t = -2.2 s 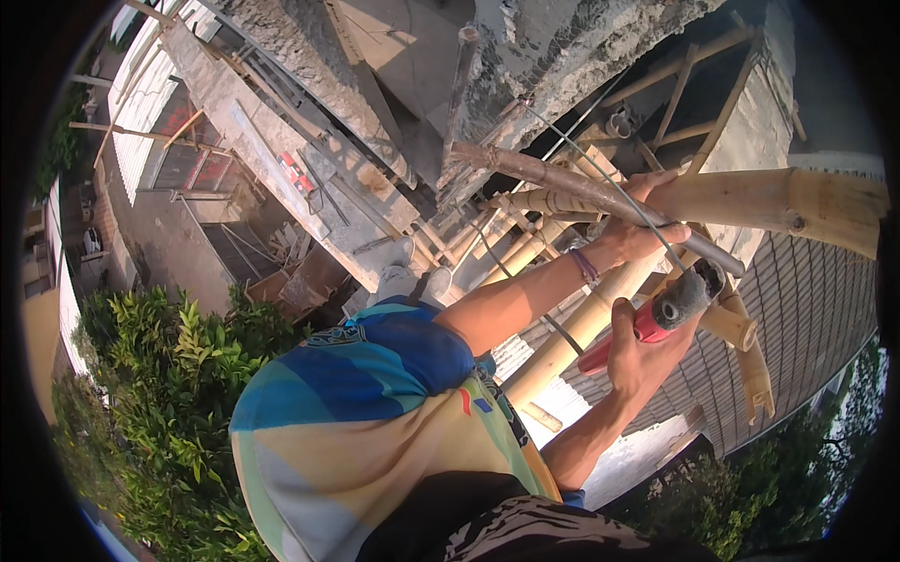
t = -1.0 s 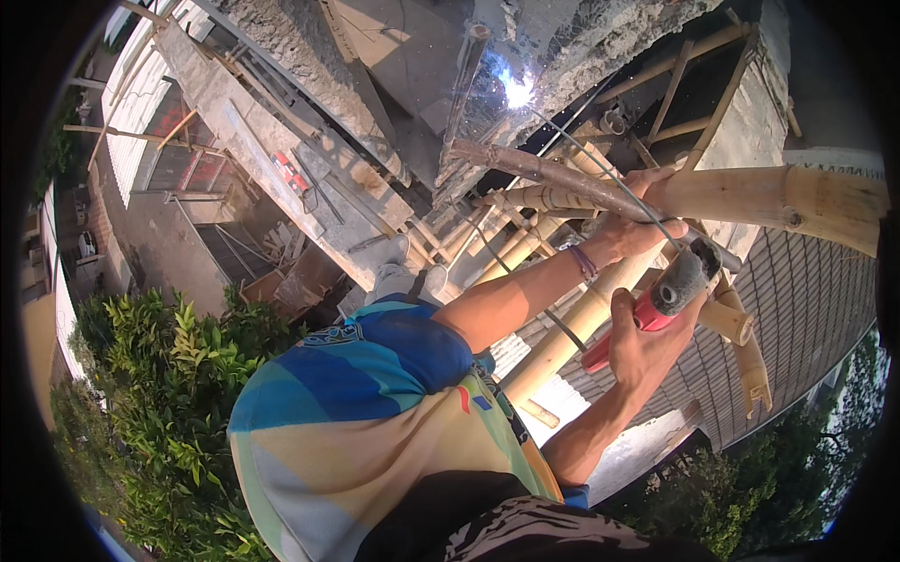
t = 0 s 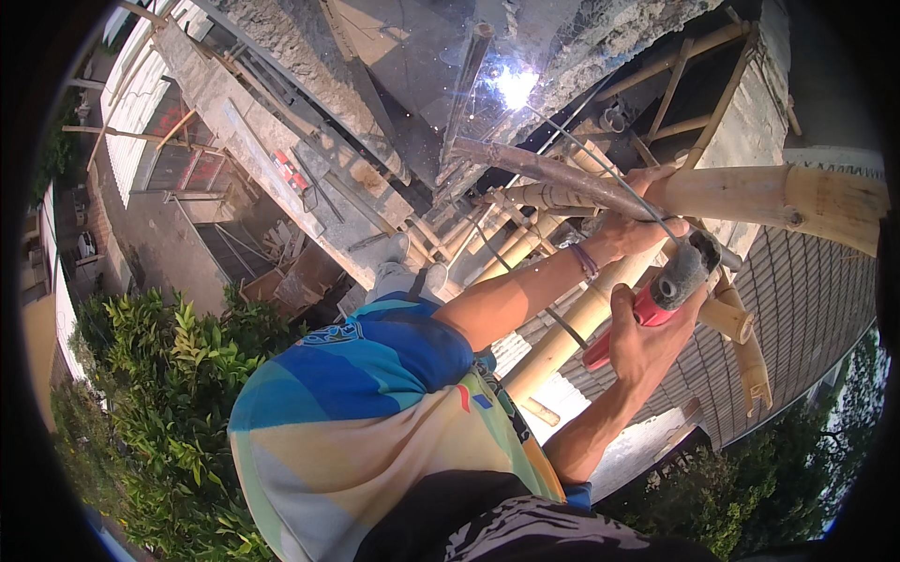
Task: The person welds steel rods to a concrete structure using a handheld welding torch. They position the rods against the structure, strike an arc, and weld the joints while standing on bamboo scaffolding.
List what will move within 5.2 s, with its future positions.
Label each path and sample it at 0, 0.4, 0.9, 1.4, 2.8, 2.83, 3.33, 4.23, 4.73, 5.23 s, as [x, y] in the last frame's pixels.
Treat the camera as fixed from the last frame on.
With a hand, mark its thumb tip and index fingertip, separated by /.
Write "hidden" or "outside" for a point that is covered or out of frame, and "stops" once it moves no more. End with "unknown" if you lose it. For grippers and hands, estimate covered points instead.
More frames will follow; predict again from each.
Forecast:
red welding electrode holder: [652, 305] [651, 304] [651, 303] [650, 301] [612, 468] [609, 470] [606, 465] [590, 417] [545, 368] [495, 378]
rusty steel bar: [598, 187] [598, 187] [599, 188] [600, 188] [618, 186] [617, 185] [593, 232] [250, 260] [269, 255] [304, 298]
left hand: [680, 233]/[668, 167] [680, 233]/[668, 168] [680, 234]/[668, 169] [681, 234]/[669, 171] [683, 226]/[668, 174] [681, 225]/[667, 177] [617, 296]/[608, 276] [293, 250]/[268, 250] [285, 246]/[283, 252] [316, 298]/[312, 304]
right hand: [626, 290]/[674, 269] [626, 288]/[673, 265] [624, 288]/[673, 264] [624, 287]/[673, 258] [633, 458]/[658, 455] [630, 462]/[654, 459] [631, 473]/[653, 462] [621, 407]/[633, 403] [563, 349]/[580, 353] [508, 358]/[525, 368]

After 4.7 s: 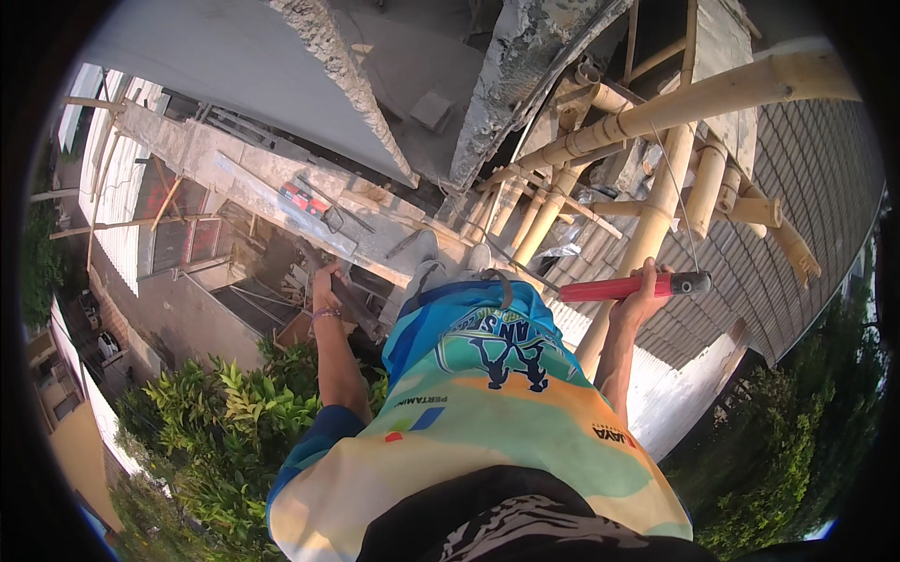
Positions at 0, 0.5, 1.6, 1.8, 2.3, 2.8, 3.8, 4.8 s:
red welding electrode holder: [636, 287] [594, 312] [574, 303] [560, 294] [516, 291] [444, 238] [396, 214] [408, 163]
rusty steel bar: [321, 273] [364, 309] [381, 328] [377, 327] [351, 326] [330, 282] [300, 208] [302, 216]
left hand: [335, 259]/[335, 265] [377, 306]/[374, 313] [391, 325]/[389, 332] [388, 321]/[386, 329] [363, 327]/[362, 335] [304, 277]/[300, 284] [294, 225]/[290, 226] [301, 237]/[300, 236]
right hand: [648, 261]/[659, 264] [601, 288]/[617, 293] [557, 284]/[595, 281] [539, 285]/[581, 272] [494, 304]/[522, 270] [415, 232]/[466, 226] [374, 200]/[424, 215] [403, 153]/[438, 158]

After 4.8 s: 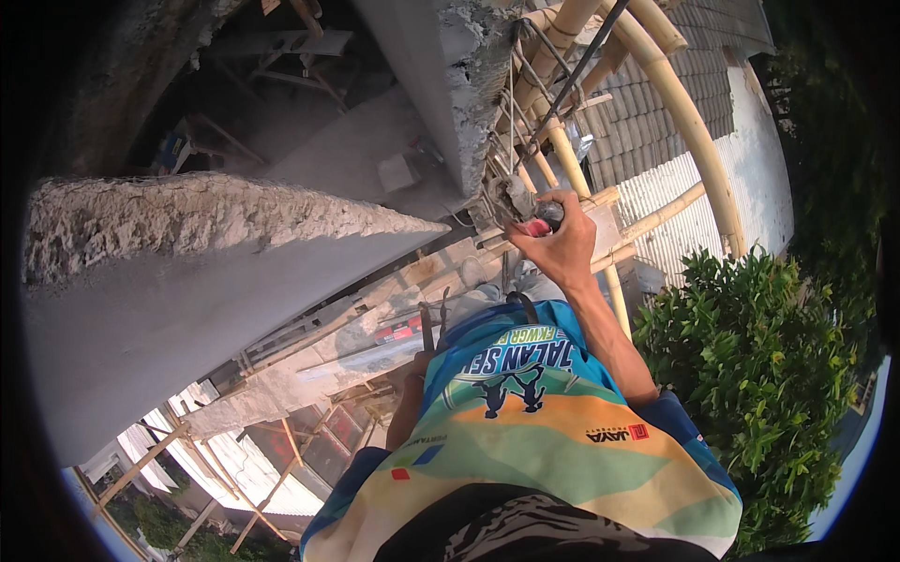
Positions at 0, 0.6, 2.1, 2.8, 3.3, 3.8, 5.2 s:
red welding electrode holder: [526, 225] [581, 207] [583, 159] [580, 157] [577, 156] [575, 156] [571, 150]
rusty steel bar: [426, 341] [452, 347] [462, 350] stops
left hand: [443, 355]/[440, 354] [467, 355]/[463, 356] [478, 358]/[476, 365] [477, 356]/[476, 362] stops
right hand: [510, 222]/[543, 197] [554, 209]/[598, 170] [552, 164]/[596, 121] [548, 162]/[596, 118] [545, 164]/[594, 120] [544, 162]/[593, 117] [539, 156]/[588, 111]

